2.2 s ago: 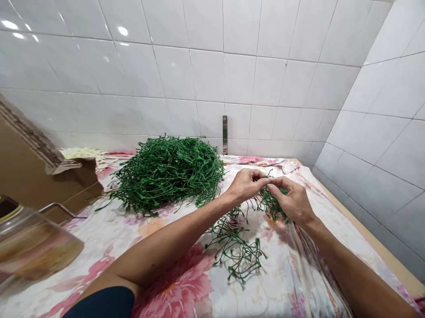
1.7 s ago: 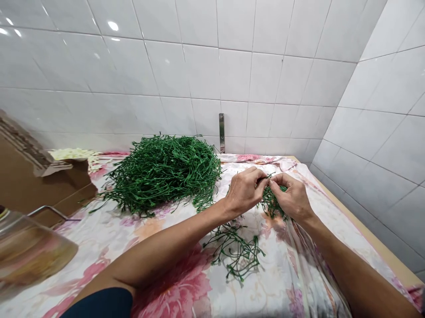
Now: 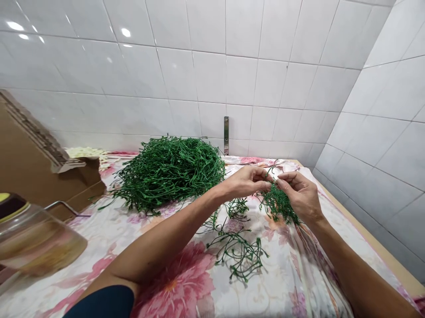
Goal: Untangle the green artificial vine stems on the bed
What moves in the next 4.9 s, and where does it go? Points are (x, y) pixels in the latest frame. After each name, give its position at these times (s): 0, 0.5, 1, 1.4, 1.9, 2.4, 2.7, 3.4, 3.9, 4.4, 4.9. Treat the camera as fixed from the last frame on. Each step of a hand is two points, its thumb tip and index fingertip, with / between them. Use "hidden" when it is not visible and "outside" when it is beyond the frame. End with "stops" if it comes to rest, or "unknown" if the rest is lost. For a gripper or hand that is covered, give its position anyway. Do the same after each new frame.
left hand: (274, 188)/(275, 187) (267, 177)/(262, 183) (271, 182)/(267, 187) (270, 183)/(265, 188) (270, 187)/(266, 190) (268, 186)/(268, 189) (262, 192)/(264, 189) (259, 190)/(261, 190) (268, 183)/(255, 188) (266, 184)/(257, 189) (267, 191)/(265, 194)
right hand: (279, 181)/(279, 178) (276, 184)/(274, 182) (273, 187)/(272, 186) (272, 190)/(271, 190) (272, 190)/(271, 191) (271, 190)/(269, 190) (271, 191)/(271, 194) (269, 190)/(269, 193) (271, 187)/(272, 180) (269, 193)/(268, 187) (275, 183)/(275, 192)

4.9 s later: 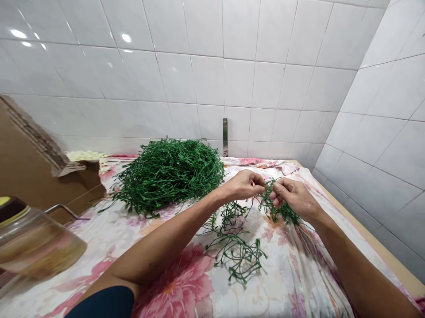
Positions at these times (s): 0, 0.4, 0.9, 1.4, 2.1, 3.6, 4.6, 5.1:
green artificial vine stem: (243, 202) (242, 202) (244, 202) (245, 210) (245, 209) (234, 200) (244, 204) (246, 209)
left hand: (265, 191)/(264, 195) (265, 192)/(263, 195) (265, 192)/(268, 195) (266, 196)/(269, 201) (266, 195)/(265, 200) (250, 178)/(251, 182) (267, 186)/(264, 191) (267, 189)/(267, 192)
right hand: (273, 183)/(274, 193) (280, 178)/(279, 186) (273, 194)/(273, 200) (272, 200)/(276, 208) (271, 198)/(282, 207) (266, 189)/(275, 201) (277, 178)/(268, 186) (270, 185)/(269, 191)

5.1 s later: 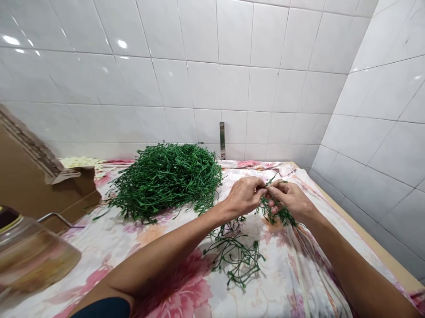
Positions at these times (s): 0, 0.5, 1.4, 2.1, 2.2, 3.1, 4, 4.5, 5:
left hand: (264, 191)/(264, 194) (265, 188)/(265, 189) (267, 184)/(269, 187) (270, 184)/(272, 183) (269, 183)/(273, 183) (273, 183)/(273, 185) (266, 186)/(265, 189) (268, 191)/(267, 197) (261, 174)/(259, 182)
right hand: (267, 187)/(267, 193) (268, 189)/(265, 194) (271, 185)/(266, 188) (273, 183)/(269, 188) (273, 184)/(270, 188) (277, 182)/(271, 190) (271, 183)/(272, 191) (275, 185)/(275, 190) (279, 183)/(280, 182)

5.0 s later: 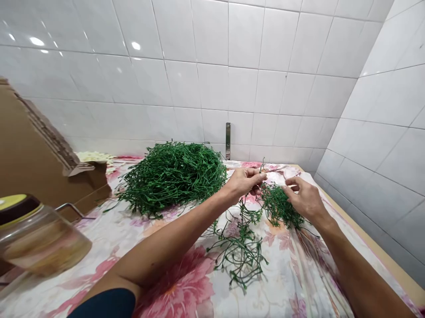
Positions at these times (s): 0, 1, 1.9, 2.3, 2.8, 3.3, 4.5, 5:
green artificial vine stem: (246, 208) (251, 214) (249, 211) (249, 213) (251, 213) (254, 214) (249, 216) (249, 216)
left hand: (267, 175)/(264, 183) (273, 185)/(266, 191) (268, 185)/(263, 188) (274, 184)/(262, 190) (277, 182)/(260, 189) (274, 184)/(265, 190) (281, 188)/(267, 195) (279, 195)/(266, 199)
right hand: (284, 186)/(285, 184) (277, 186)/(275, 188) (275, 190)/(274, 191) (277, 188)/(278, 191) (276, 189)/(276, 191) (276, 190)/(277, 192) (281, 190)/(278, 187) (278, 192)/(273, 191)

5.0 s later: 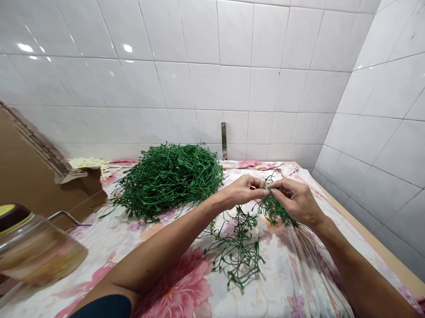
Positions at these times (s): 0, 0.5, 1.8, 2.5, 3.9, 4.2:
green artificial vine stem: (244, 216) (245, 216) (246, 209) (247, 213) (248, 226) (245, 215)
left hand: (273, 193)/(261, 198) (276, 188)/(258, 194) (266, 178)/(256, 185) (268, 190)/(259, 196) (269, 197)/(261, 200) (264, 185)/(256, 191)
right hand: (273, 191)/(269, 190) (274, 189)/(268, 188) (282, 184)/(279, 182) (269, 191)/(269, 194) (281, 184)/(282, 186) (279, 180)/(280, 181)

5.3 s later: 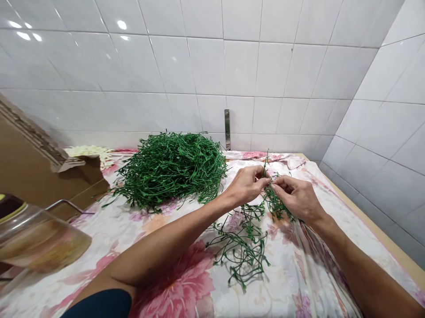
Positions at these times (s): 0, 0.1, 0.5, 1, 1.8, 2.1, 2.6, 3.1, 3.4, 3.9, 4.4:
left hand: (271, 181)/(269, 183) (272, 180)/(270, 184) (272, 180)/(267, 186) (273, 184)/(263, 191) (278, 178)/(273, 183) (276, 179)/(269, 186) (274, 182)/(265, 191) (263, 172)/(258, 182) (268, 175)/(259, 187) (276, 180)/(267, 190) (277, 177)/(268, 187)
right hand: (273, 187)/(271, 188) (273, 186)/(273, 188) (276, 181)/(276, 185) (271, 190)/(272, 191) (275, 185)/(277, 189) (272, 186)/(276, 189) (273, 189)/(276, 191) (289, 174)/(292, 177) (289, 175)/(287, 173) (274, 186)/(272, 185) (274, 186)/(274, 183)

